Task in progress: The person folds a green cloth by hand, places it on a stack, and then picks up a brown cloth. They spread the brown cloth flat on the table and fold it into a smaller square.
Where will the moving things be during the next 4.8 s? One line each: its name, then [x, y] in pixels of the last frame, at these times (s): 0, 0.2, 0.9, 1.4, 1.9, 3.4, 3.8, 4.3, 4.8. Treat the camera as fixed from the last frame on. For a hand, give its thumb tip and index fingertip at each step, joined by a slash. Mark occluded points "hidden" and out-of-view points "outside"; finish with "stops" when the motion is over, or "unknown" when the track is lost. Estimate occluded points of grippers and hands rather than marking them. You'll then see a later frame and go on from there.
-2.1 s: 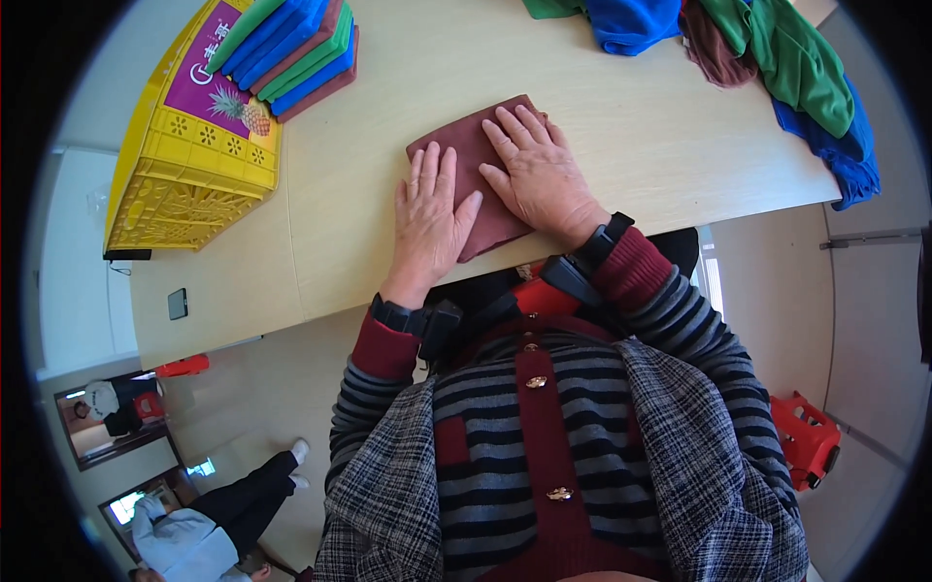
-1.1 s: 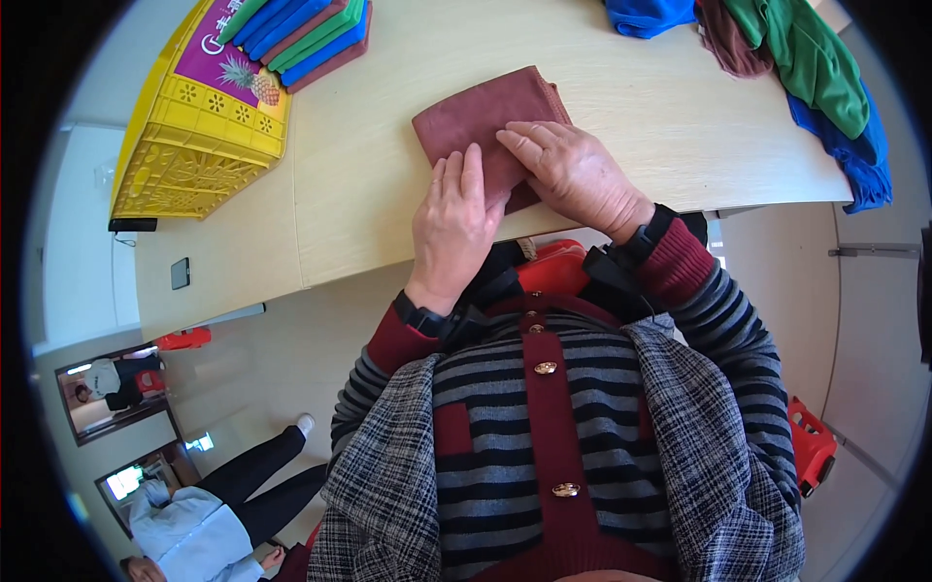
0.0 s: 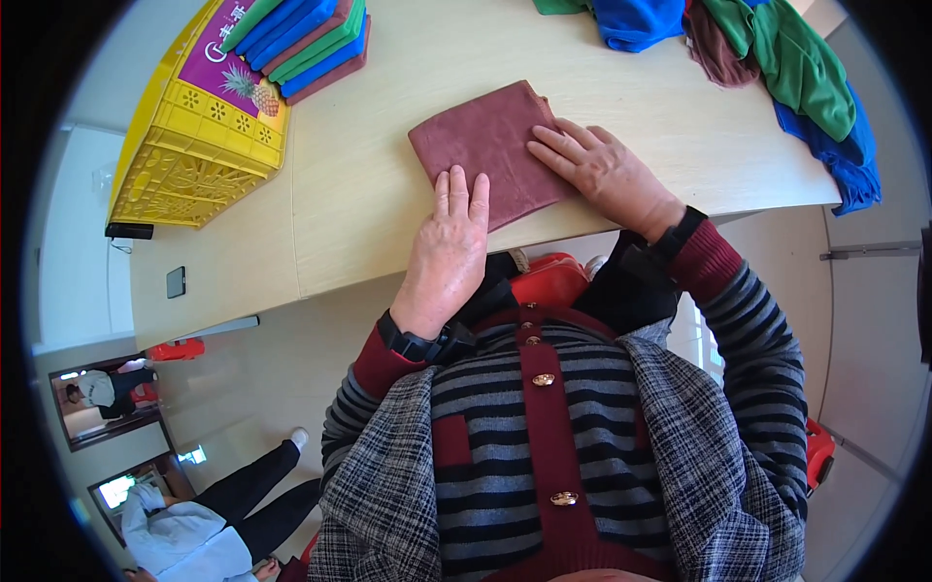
left hand: [469, 228]/[477, 177] [465, 224]/[471, 175] [501, 225]/[480, 180] [502, 223]/[483, 177] [520, 226]/[500, 184] [470, 188]/[455, 152] [488, 191]/[486, 149] [476, 209]/[471, 169] [518, 169]/[495, 120]
right hand: [572, 169]/[537, 140] [602, 153]/[570, 124] [500, 162]/[487, 119] [546, 141]/[536, 102] [521, 157]/[512, 125] [522, 138]/[513, 99] [474, 187]/[487, 133] [518, 195]/[511, 145] [494, 163]/[506, 112]

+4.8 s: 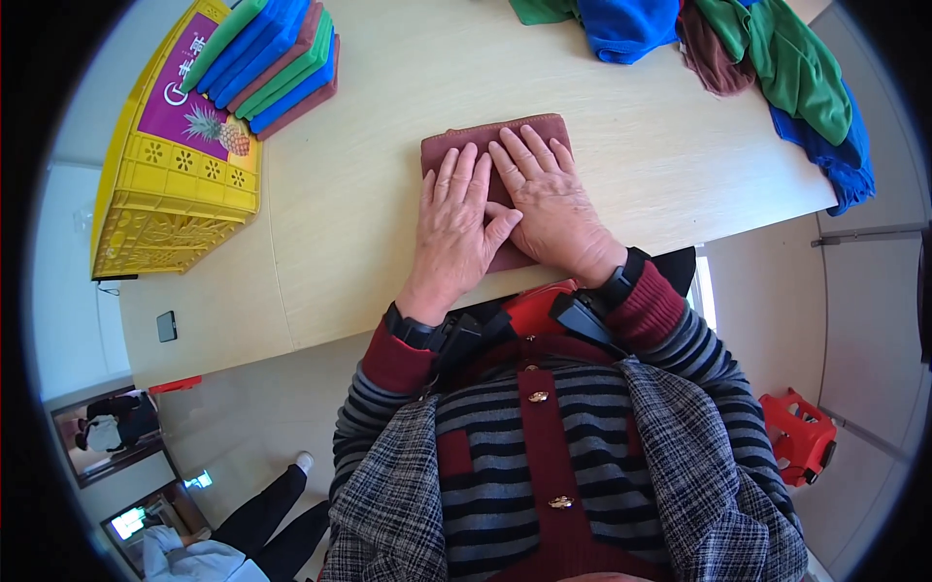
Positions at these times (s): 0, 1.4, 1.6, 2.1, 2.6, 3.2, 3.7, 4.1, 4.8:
folded brown cloth: [499, 194] [506, 194] [512, 190] [510, 177] [499, 190] [504, 195] [502, 191] [475, 201] [486, 194]
left hand: [513, 209]/[486, 155] [533, 196]/[484, 144] [542, 189]/[489, 140] [528, 184]/[475, 141] [497, 187]/[469, 145] [487, 193]/[458, 151] [495, 263]/[512, 228] [433, 229]/[428, 188] [466, 242]/[423, 194]
right hand: [486, 201]/[496, 142] [508, 179]/[504, 130] [523, 166]/[516, 122] [547, 149]/[543, 110] [495, 197]/[486, 148] [524, 191]/[521, 141] [515, 156]/[511, 113] [538, 208]/[545, 153] [454, 190]/[453, 135]

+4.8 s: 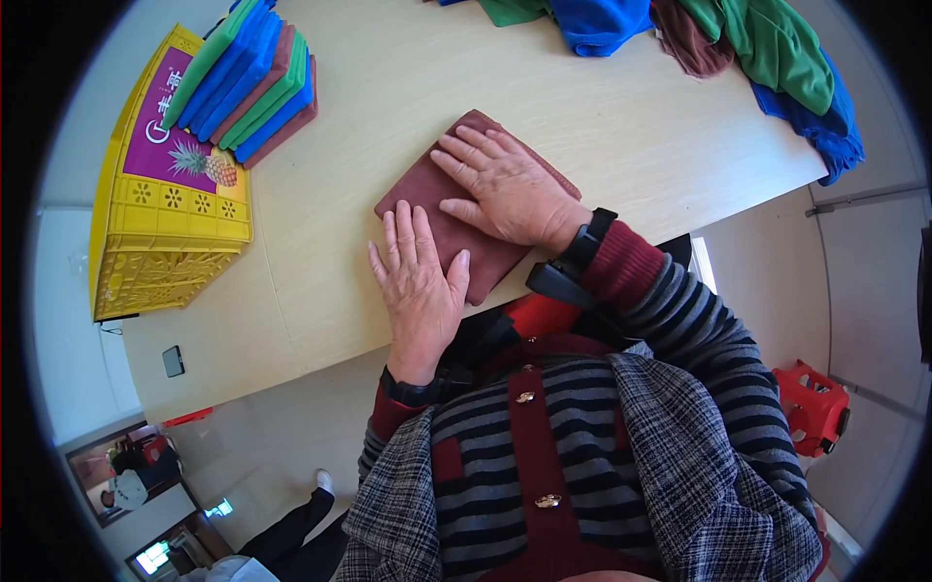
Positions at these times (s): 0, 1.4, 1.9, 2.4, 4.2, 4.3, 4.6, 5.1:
left hand: [462, 253]/[415, 209] [483, 238]/[417, 190] [474, 244]/[415, 195] [464, 249]/[414, 203] [454, 233]/[418, 189] [454, 234]/[418, 189] unknown
right hand: [445, 202]/[439, 148] [492, 165]/[490, 120] [418, 235]/[407, 186] [458, 191]/[452, 142] [436, 214]/[424, 171] [440, 208]/[429, 166] [481, 171]/[475, 127] [511, 160]/[507, 114]

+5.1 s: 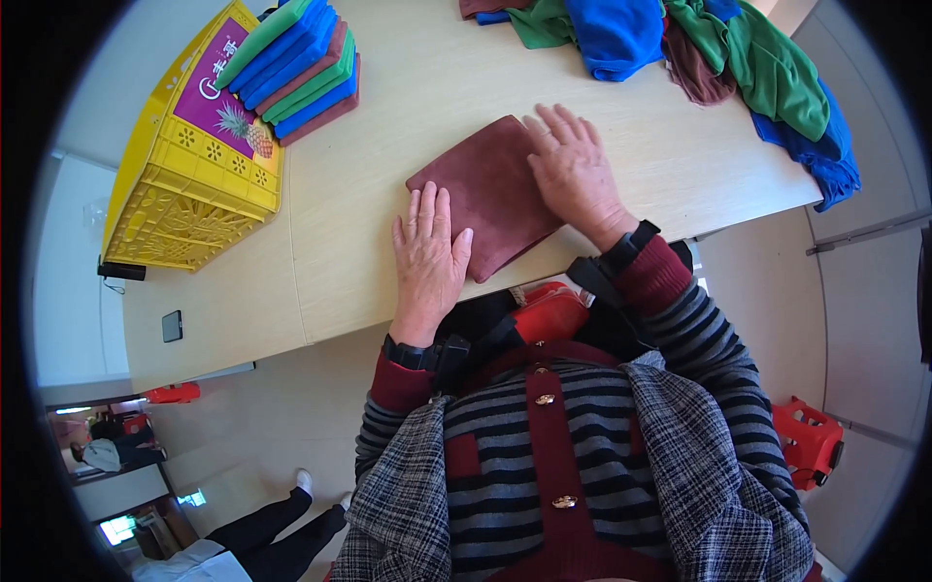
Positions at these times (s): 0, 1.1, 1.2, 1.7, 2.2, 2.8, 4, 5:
left hand: [467, 233]/[442, 191] [503, 195]/[488, 153] [505, 198]/[487, 154] [509, 205]/[479, 155] [483, 222]/[463, 180] unknown
right hand: [529, 161]/[528, 120] [494, 197]/[501, 146] [495, 198]/[501, 147] [498, 170]/[512, 126] [523, 222]/[539, 172] [477, 206]/[475, 159] [486, 236]/[487, 186] [536, 217]/[531, 190]

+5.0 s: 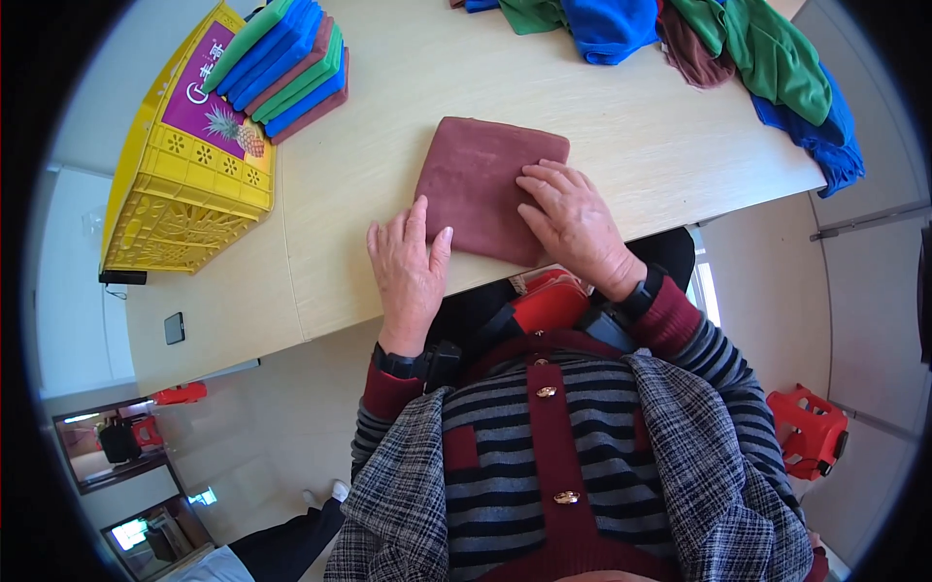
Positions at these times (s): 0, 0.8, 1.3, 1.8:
left hand: [447, 232]/[421, 198] [511, 200]/[480, 148] [503, 199]/[461, 152] [489, 200]/[438, 158]
right hand: [530, 206]/[525, 177] [495, 199]/[499, 147] [491, 200]/[500, 146] [511, 195]/[534, 139]

